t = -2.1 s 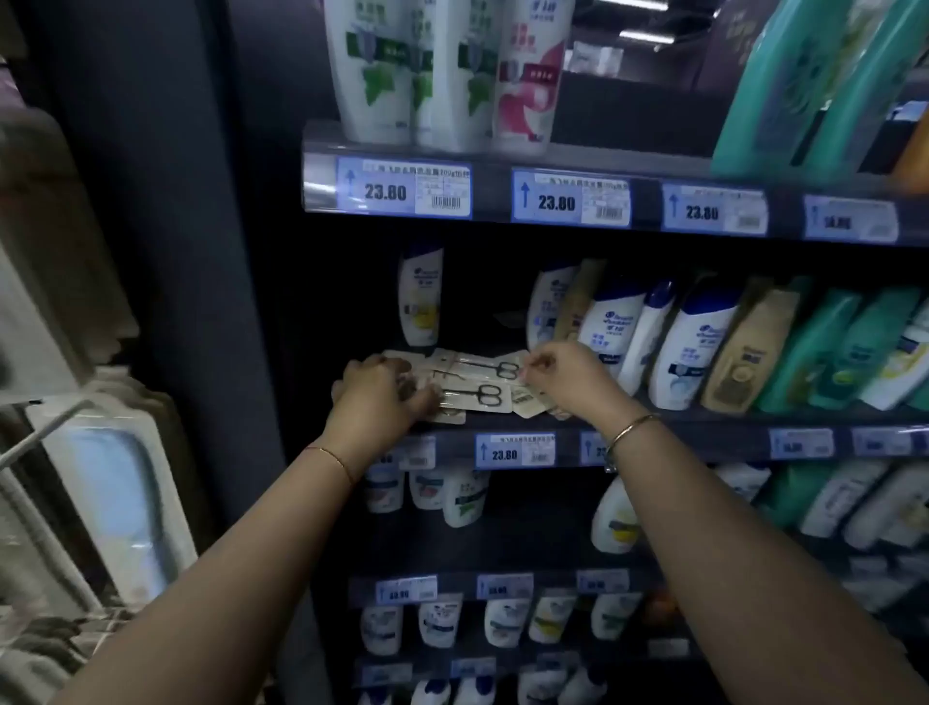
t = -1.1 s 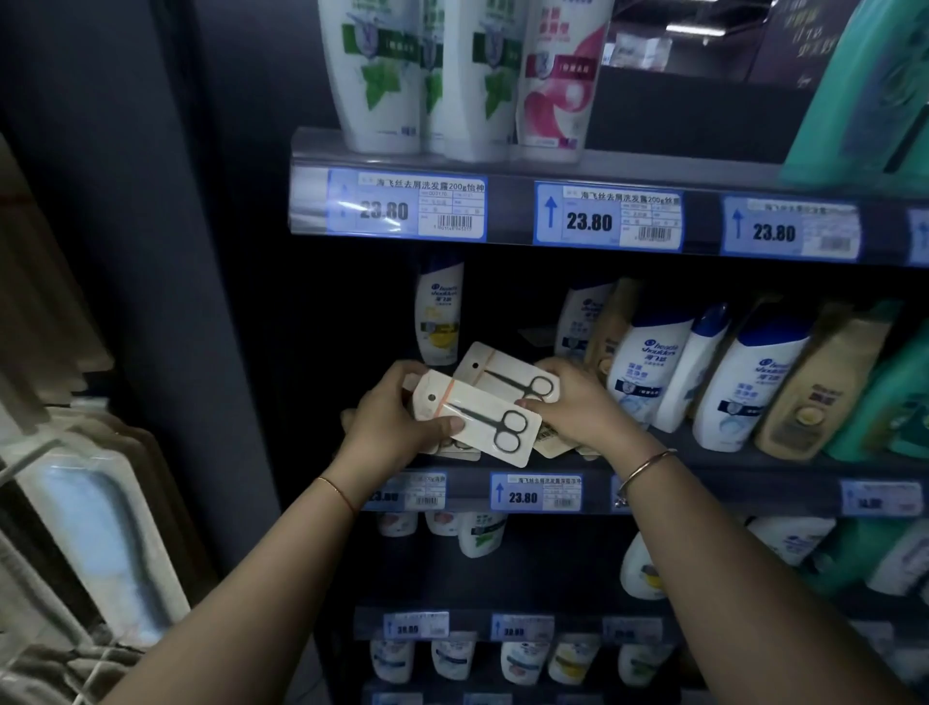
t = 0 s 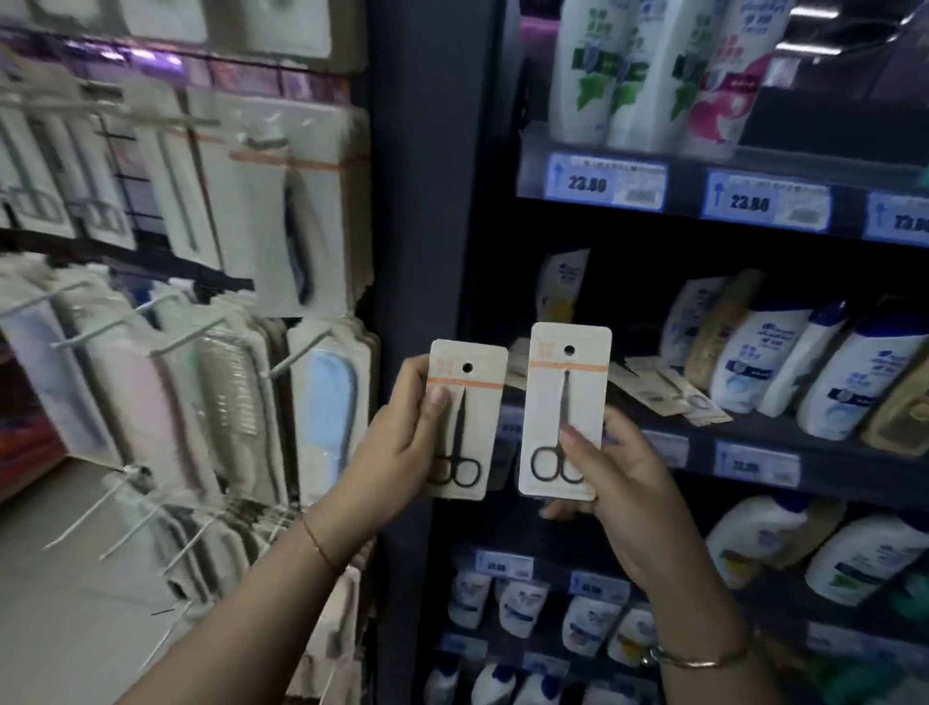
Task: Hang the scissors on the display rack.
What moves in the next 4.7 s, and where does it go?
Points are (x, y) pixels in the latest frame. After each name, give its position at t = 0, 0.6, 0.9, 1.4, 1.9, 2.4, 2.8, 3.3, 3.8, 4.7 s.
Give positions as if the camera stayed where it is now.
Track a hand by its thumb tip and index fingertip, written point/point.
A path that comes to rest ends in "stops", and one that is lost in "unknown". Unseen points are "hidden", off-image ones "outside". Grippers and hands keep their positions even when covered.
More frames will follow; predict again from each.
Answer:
small scissors in card pack: (462, 420) outside outside outside outside outside outside outside outside outside
small scissors in card pack: (563, 411) (15, 312) outside outside outside outside outside outside (44, 155) outside
left hand: (445, 385)/(460, 372) outside outside outside outside outside outside outside outside (262, 395)/(261, 382)
right hand: (567, 432)/(555, 398) (97, 363)/(80, 322) outside outside outside outside outside outside/(90, 208) (59, 176)/(134, 211) (382, 412)/(389, 414)

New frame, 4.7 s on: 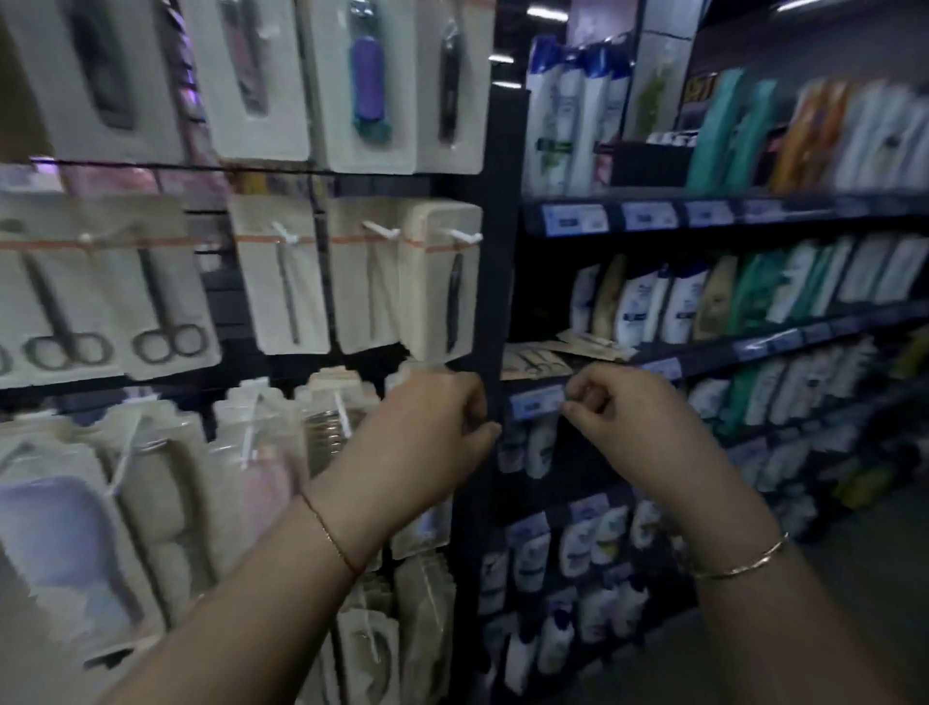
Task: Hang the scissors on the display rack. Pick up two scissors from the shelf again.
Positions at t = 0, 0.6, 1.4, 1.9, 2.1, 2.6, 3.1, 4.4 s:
small scissors in card pack: hidden (546, 346) (535, 355) (540, 353) (546, 352) (556, 340) (566, 325) (362, 391)
small scissors in card pack: hidden (599, 342) (594, 337) (592, 335) (595, 332) (600, 323) (603, 313) (475, 372)
left hand: (500, 415)/(483, 411) (578, 365)/(568, 370) (552, 360)/(513, 357) (557, 361)/(523, 372) (559, 361)/(529, 367) (559, 348)/(539, 339) (571, 346)/(554, 337) (365, 436)/(355, 405)
right hand: (562, 398)/(564, 399) (641, 357)/(645, 361) (592, 354)/(593, 351) (592, 351)/(591, 352) (594, 347)/(593, 353) (602, 339)/(602, 353) (598, 344)/(593, 336) (469, 417)/(455, 387)

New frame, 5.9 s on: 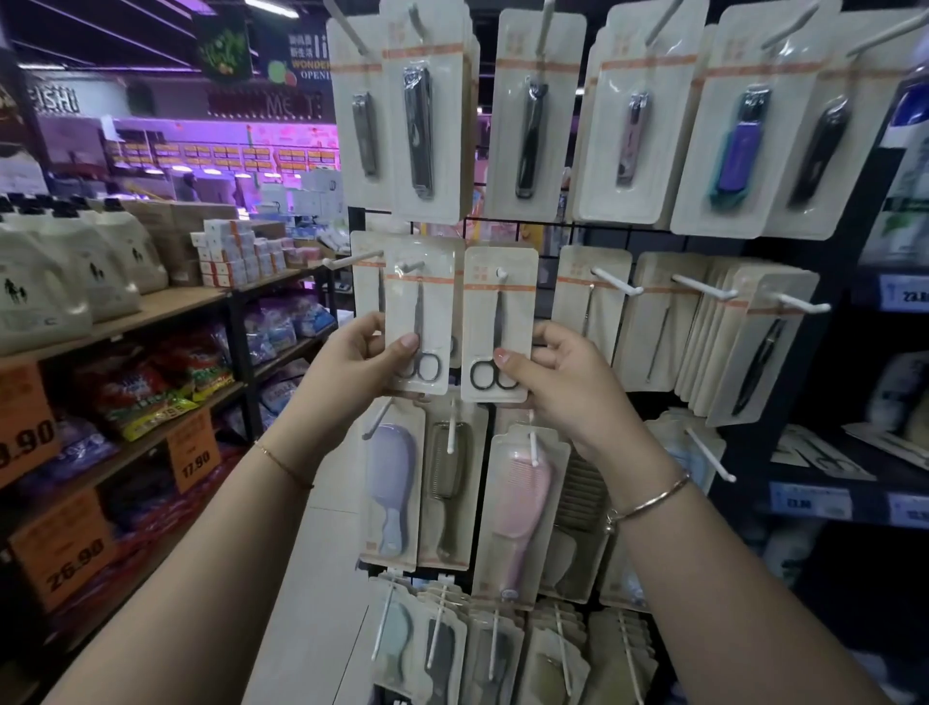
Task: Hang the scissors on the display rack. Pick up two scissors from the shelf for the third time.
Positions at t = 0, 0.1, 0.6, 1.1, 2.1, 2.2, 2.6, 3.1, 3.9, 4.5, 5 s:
small scissors in card pack: (827, 454) (827, 454) (827, 454) (827, 454) (827, 454) (827, 454) (817, 447) (818, 450) (828, 444) (837, 412) (869, 455)
small scissors in card pack: (893, 443) (893, 443) (893, 443) (893, 443) (893, 443) (893, 443) (904, 448) (895, 450) (898, 446) (928, 414) outside
left hand: (412, 338)/(415, 337) (418, 333)/(420, 339) (427, 325)/(424, 338) (467, 380)/(454, 378) (905, 457)/(888, 459) (890, 458)/(872, 461) (873, 463)/(832, 447) (865, 465)/(822, 439) (863, 465)/(834, 448) (867, 436)/(844, 429) outside/(903, 463)
right hand: (495, 353)/(499, 351) (494, 346)/(504, 357) (499, 338)/(514, 361) (590, 398)/(583, 384) outside outside outside (919, 467)/outside (927, 457)/outside outside outside

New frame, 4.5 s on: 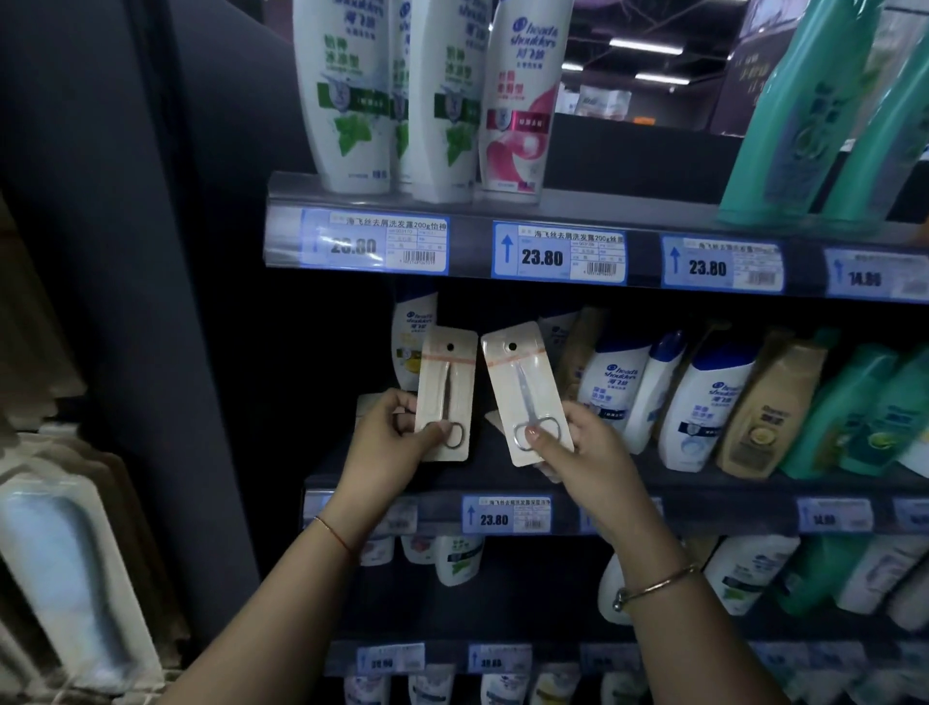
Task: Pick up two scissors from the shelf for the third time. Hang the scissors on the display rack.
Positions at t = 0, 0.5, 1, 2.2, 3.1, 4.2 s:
small scissors in card pack: (446, 394) (337, 471) outside outside outside outside
small scissors in card pack: (525, 394) (422, 466) outside outside outside outside
left hand: (445, 427)/(427, 419) (328, 537)/(334, 490) outside outside outside outside
right hand: (525, 427)/(527, 414) (410, 523)/(404, 477) outside outside outside outside

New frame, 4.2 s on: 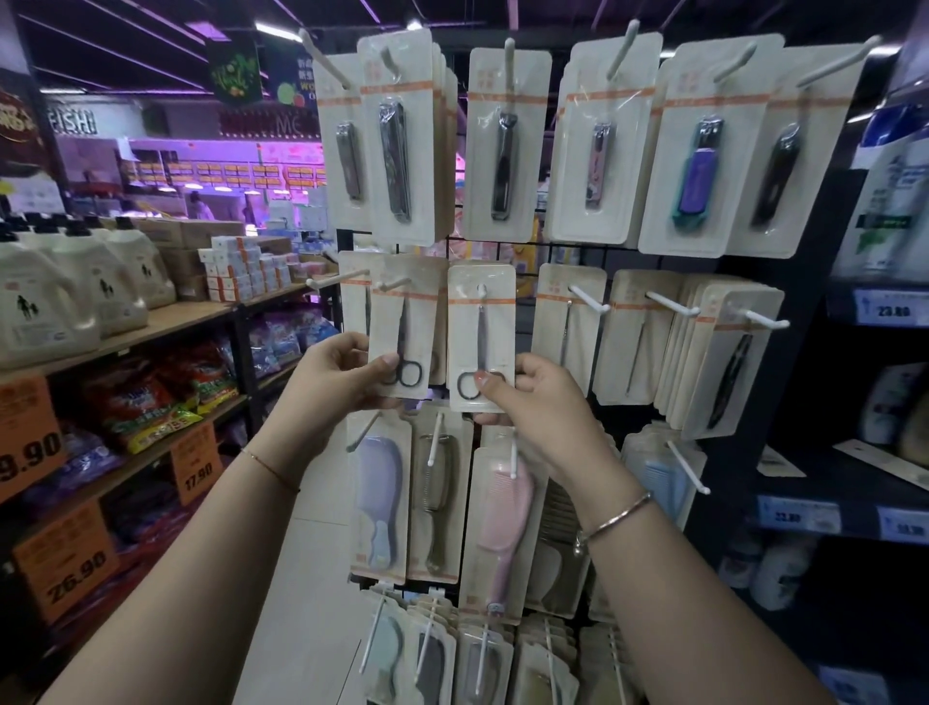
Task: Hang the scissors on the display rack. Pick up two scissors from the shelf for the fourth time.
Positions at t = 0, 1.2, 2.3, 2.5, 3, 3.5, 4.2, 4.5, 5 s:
small scissors in card pack: (402, 326) (413, 324) (425, 326) stops
small scissors in card pack: (778, 464) (778, 464) (778, 464) (778, 464) (778, 464) (777, 441) (798, 447) (809, 447) (821, 430)
small scissors in card pack: (885, 464) (885, 464) (885, 464) (885, 464) (885, 464) (873, 467) (861, 467) (848, 459) (866, 449)
left hand: (396, 357)/(387, 360) (408, 355)/(400, 360) (667, 486)/(640, 487) (858, 539)/(816, 547) (888, 484)/(865, 488) (808, 461)/(777, 452) (820, 471)/(790, 451) (827, 465)/(787, 444) (816, 439)/(810, 446)
right hand: (478, 378)/(482, 380) (476, 372)/(497, 384) (728, 511)/(734, 501) (908, 562)/(918, 558) outside (928, 480)/outside (911, 478)/(913, 468) (913, 471)/(906, 470) (923, 459)/(926, 472)

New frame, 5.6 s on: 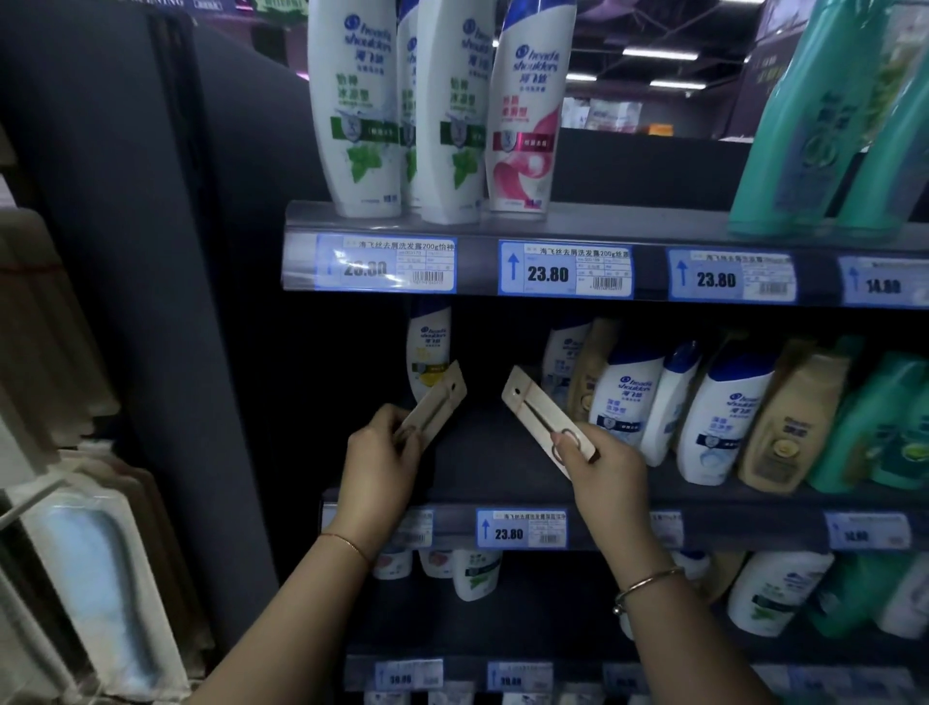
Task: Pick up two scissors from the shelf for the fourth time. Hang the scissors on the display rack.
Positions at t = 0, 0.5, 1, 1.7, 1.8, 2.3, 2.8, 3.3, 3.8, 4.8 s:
small scissors in card pack: (431, 410) (424, 433) (216, 466) outside outside outside outside outside outside outside
small scissors in card pack: (547, 422) (521, 449) (355, 469) outside outside outside outside outside outside outside
left hand: (411, 429)/(413, 430) (417, 462)/(401, 471) (203, 527)/(179, 536) outside outside outside outside outside outside outside
right hand: (561, 437)/(563, 459) (525, 479)/(521, 471) (341, 532)/(350, 496) outside outside outside outside outside outside outside

